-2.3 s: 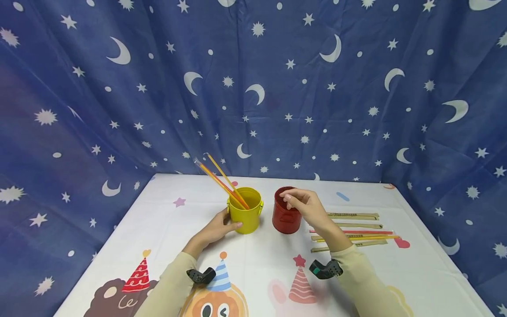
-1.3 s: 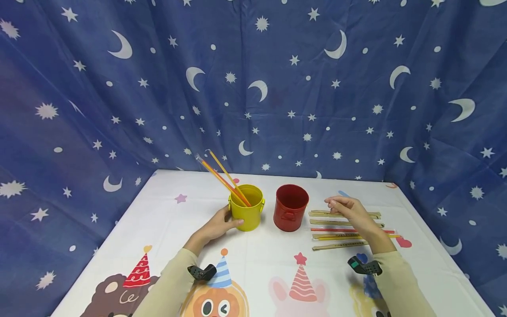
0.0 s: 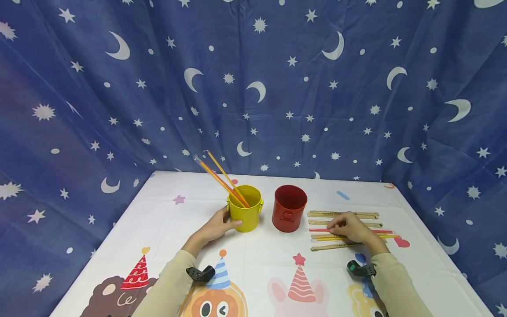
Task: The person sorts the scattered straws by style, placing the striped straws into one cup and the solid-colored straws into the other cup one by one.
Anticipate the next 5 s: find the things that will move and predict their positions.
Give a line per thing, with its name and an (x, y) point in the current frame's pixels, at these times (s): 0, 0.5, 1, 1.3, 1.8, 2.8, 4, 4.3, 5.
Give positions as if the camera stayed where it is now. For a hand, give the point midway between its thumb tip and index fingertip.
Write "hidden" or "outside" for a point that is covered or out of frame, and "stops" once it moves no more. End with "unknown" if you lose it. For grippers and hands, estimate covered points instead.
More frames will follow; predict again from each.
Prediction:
red straw: (350, 231) (350, 230) (349, 224) (347, 219) (346, 211) (345, 202) (291, 168) (277, 151) (263, 150)
right hand: (327, 229) (327, 229) (329, 220) (332, 214) (338, 206) (343, 193) (293, 152) (281, 138) (265, 137)

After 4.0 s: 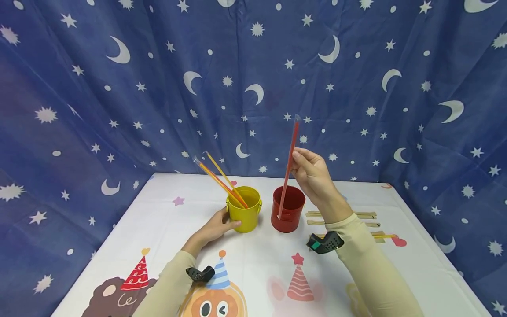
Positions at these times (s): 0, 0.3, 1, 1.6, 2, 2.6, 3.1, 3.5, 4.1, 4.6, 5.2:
red straw: (288, 167) (275, 152) (262, 151) (247, 160) (239, 167) (232, 173) (226, 177) stops
right hand: (291, 153) (279, 138) (263, 138) (243, 147) (236, 158) (230, 164) (235, 164) (239, 168) (260, 186) (278, 193) (302, 187)

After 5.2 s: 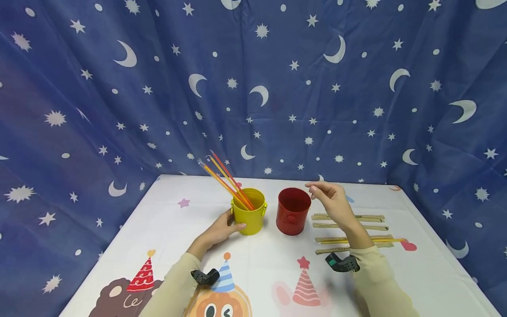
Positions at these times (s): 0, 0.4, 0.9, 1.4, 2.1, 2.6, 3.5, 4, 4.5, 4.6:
brown paper-wrapped straw: (359, 220) (359, 220) (359, 220) (359, 220) (344, 219) stops
right hand: (308, 188) (323, 186) (330, 194) (335, 209) (339, 215) (339, 218) (334, 212) (337, 228) (338, 242) (338, 242)

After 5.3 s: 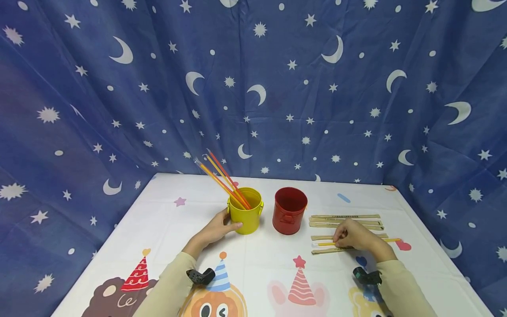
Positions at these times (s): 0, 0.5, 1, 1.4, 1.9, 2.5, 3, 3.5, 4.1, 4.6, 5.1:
yellow straw: (356, 242) (353, 227) (347, 202) (328, 176) (284, 151) (237, 160) (228, 177) (225, 181) (221, 184) stops
right hand: (333, 244) (336, 223) (339, 193) (327, 169) (284, 137) (233, 151) (225, 175) (222, 181) (233, 181) (260, 192) (291, 197)

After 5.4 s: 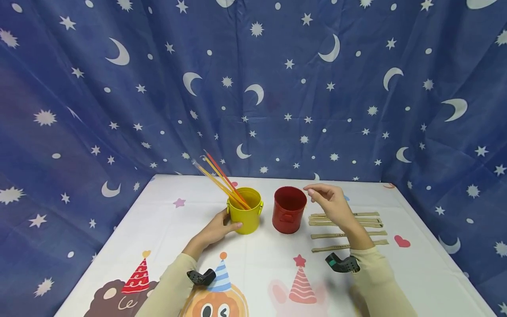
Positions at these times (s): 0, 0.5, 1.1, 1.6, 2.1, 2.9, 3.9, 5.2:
brown paper-wrapped straw: (356, 214) (356, 214) (356, 214) (356, 214) (356, 214) (356, 214) (356, 214) (343, 214)
left hand: (238, 213) (237, 213) (237, 213) (237, 213) (235, 213) (235, 231) (277, 226) (280, 213)
right hand: (305, 191) (320, 189) (327, 193) (328, 194) (331, 196) (342, 203) (339, 205) (336, 212)

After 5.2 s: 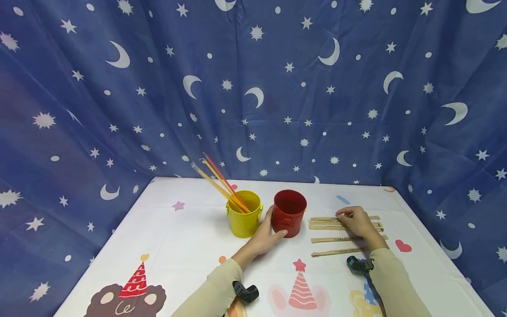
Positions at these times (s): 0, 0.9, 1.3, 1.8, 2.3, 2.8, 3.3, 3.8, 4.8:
brown paper-wrapped straw: (344, 218) (345, 215) (340, 198) (339, 187) (333, 182) (313, 182) (288, 194) (283, 210) (282, 211)
right hand: (336, 216) (338, 213) (337, 198) (338, 186) (332, 182) (311, 183) (289, 196) (286, 200) (325, 198)

